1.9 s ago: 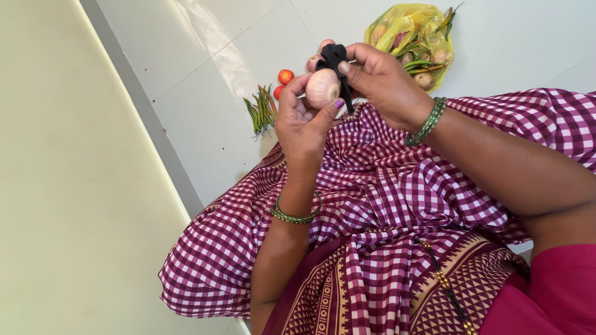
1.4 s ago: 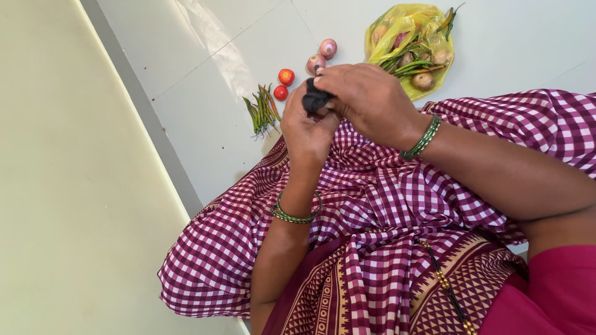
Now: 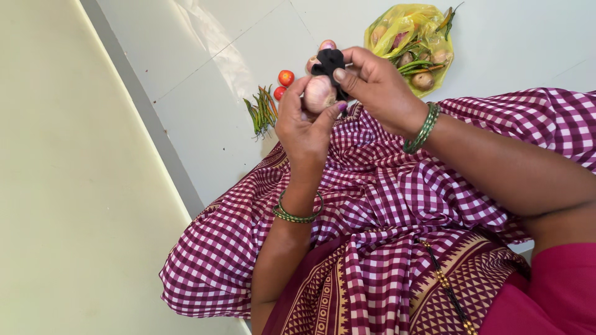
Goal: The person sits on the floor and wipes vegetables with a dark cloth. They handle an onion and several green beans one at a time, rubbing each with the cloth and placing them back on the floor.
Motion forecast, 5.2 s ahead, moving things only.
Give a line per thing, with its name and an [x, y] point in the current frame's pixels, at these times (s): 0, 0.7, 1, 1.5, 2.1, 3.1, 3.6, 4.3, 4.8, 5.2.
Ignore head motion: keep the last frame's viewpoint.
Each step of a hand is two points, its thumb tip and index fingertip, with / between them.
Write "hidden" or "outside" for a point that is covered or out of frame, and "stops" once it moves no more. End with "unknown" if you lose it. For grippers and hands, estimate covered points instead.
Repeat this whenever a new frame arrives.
black cloth: [331, 67] [317, 95] [330, 70] [333, 68] [332, 68] [329, 80] [333, 69] [334, 72] [316, 98] [332, 77]
left hand: [342, 103]/[312, 78] [335, 109]/[321, 86] [343, 105]/[320, 81] [342, 106]/[316, 75] [344, 108]/[318, 79] [338, 103]/[314, 75] [341, 105]/[318, 79] [343, 106]/[319, 80] [338, 108]/[320, 81] [345, 109]/[324, 83]
right hand: [335, 72]/[324, 64] [327, 103]/[321, 79] [337, 78]/[329, 59] [339, 74]/[331, 58] [339, 74]/[326, 63] [336, 87]/[330, 69] [339, 77]/[337, 67] [340, 76]/[335, 63] [328, 110]/[326, 93] [338, 83]/[335, 67]

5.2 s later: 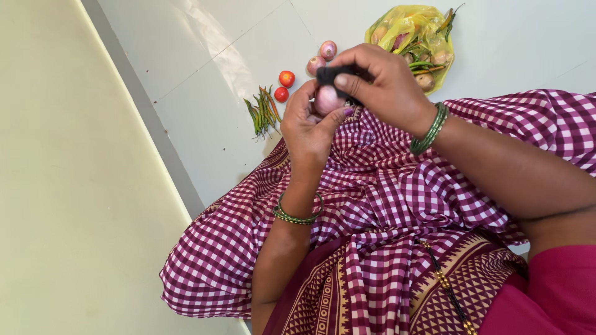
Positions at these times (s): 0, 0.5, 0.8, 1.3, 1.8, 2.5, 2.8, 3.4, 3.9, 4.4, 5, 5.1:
black cloth: [332, 76] [331, 85] [318, 99] [335, 71] [316, 101] [334, 78] [317, 101] [335, 83] [337, 78] [340, 74] [324, 102] [326, 95]
left hand: [345, 109]/[324, 83] [341, 106]/[320, 79] [345, 108]/[327, 82] [340, 104]/[317, 78] [346, 108]/[330, 87] [340, 107]/[319, 81] [345, 110]/[330, 84] [333, 102]/[316, 77] [352, 119]/[339, 84] [349, 111]/[334, 79] [343, 113]/[330, 86] [349, 113]/[336, 93]
right hand: [339, 82]/[335, 67] [334, 94]/[332, 77] [330, 105]/[326, 87] [340, 72]/[333, 63] [328, 105]/[323, 87] [338, 86]/[333, 69] [334, 103]/[325, 86] [337, 95]/[336, 73] [341, 88]/[337, 67] [346, 81]/[343, 63] [340, 103]/[330, 88] [337, 102]/[331, 82]

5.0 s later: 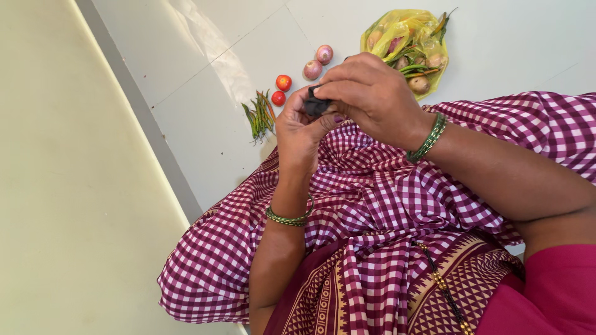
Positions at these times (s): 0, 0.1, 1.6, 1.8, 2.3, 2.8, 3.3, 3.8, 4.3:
pink onion: hidden hidden [323, 92] [326, 96] [322, 106] [315, 92] [315, 93] [315, 94] hidden
black cloth: [316, 104] [318, 97] [333, 67] [334, 69] [323, 89] [331, 67] [313, 99] [329, 69] [314, 95]
left hand: [336, 115]/[322, 89] [342, 115]/[328, 95] [336, 111]/[313, 77] [337, 112]/[316, 81] [337, 111]/[322, 85] [330, 103]/[305, 75] [335, 111]/[316, 85] [332, 105]/[306, 78] [335, 110]/[316, 83]
right hand: [332, 105]/[322, 90] [329, 104]/[322, 85] [342, 68]/[328, 64] [335, 71]/[330, 59] [328, 97]/[324, 77] [334, 76]/[325, 59] [324, 107]/[317, 84] [337, 73]/[324, 65] [326, 105]/[321, 83]

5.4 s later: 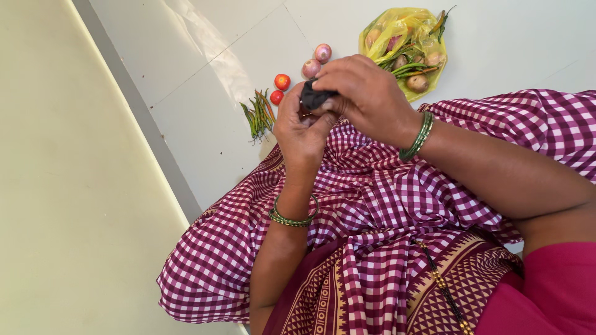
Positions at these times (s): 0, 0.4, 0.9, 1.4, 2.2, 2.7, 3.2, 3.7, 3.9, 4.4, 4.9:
pink onion: hidden [315, 94] [316, 94] [316, 95] [335, 67] stops
black cloth: [314, 96] [330, 74] [311, 106] [332, 73] [352, 82] [337, 34] [344, 51] [341, 64] [345, 63] [344, 65] [390, 42]
left hand: [337, 110]/[315, 83] [332, 105]/[304, 80] [330, 115]/[316, 90] [334, 105]/[306, 83] [337, 106]/[297, 64] [288, 94]/[271, 73] [260, 103]/[248, 90] [271, 101]/[260, 86] [269, 103]/[259, 86] [274, 100]/[263, 83] [274, 100]/[265, 83]
right hand: [323, 105]/[320, 84] [333, 71]/[324, 75] [321, 116]/[318, 98] [335, 78]/[330, 73] [338, 59]/[336, 46] [340, 42]/[342, 29] [335, 62]/[348, 51] [335, 74]/[343, 57] [336, 71]/[348, 57] [335, 70]/[347, 58] [382, 21]/[396, 18]

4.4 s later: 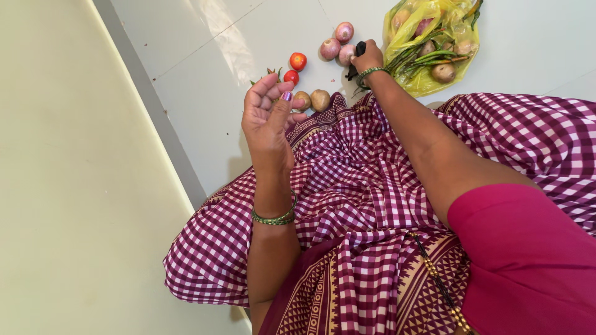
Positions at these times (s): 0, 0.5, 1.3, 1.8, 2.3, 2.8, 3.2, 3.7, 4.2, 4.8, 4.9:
black cloth: [359, 52] [411, 29] [364, 73] [367, 73] [400, 25] [389, 105] [406, 101] [385, 107] [384, 101] [367, 91] [370, 92]
bunch of green beans: [399, 64] [399, 64] [377, 81] [365, 72] [382, 34] hidden hidden hidden hidden hidden hidden
left hand: [285, 95]/[275, 76] [286, 96]/[276, 76] [292, 96]/[284, 76] [290, 95]/[284, 75] [311, 99]/[303, 79] [350, 96]/[349, 78] [340, 98]/[342, 92] [356, 108]/[350, 97] [343, 104]/[340, 96] [334, 101]/[314, 77] [329, 94]/[323, 69]
right hand: [349, 57]/[363, 45] [405, 6]/[420, 3] [373, 81]/[365, 70] [372, 80]/[372, 73] [373, 29]/[377, 28] [363, 109]/[372, 103] [372, 94]/[374, 89] [356, 97]/[356, 93] [358, 104]/[369, 95] [359, 102]/[366, 84] [368, 101]/[367, 83]

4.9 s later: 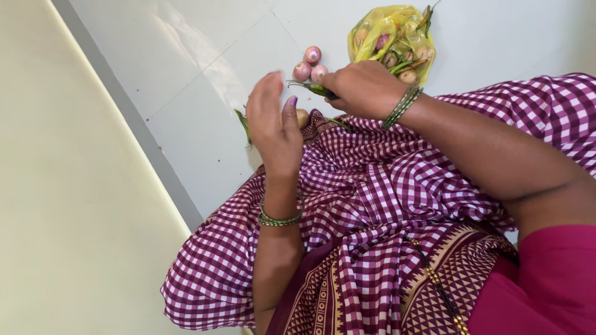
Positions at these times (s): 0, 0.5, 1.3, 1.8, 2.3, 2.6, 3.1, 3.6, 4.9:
black cloth: [332, 94] [318, 97] [295, 103] [328, 39] [301, 69] [293, 84] [299, 78] [306, 70] [300, 87]
bunch of green beans: [317, 89] [319, 104] [305, 83] [299, 76] [302, 85] [299, 78] [301, 86] stops
left hand: [289, 99]/[278, 77] [313, 110]/[312, 106] [299, 103]/[307, 103] [285, 96]/[296, 99] [294, 94]/[307, 97] [294, 96]/[304, 96] [295, 96]/[307, 99] stops
right hand: [330, 102]/[327, 87] [331, 104]/[329, 101] [307, 102]/[288, 98] [337, 42]/[326, 31] [307, 76]/[307, 64] [304, 89]/[299, 79] [305, 82]/[303, 73] [310, 73]/[308, 64] [307, 86]/[303, 75]

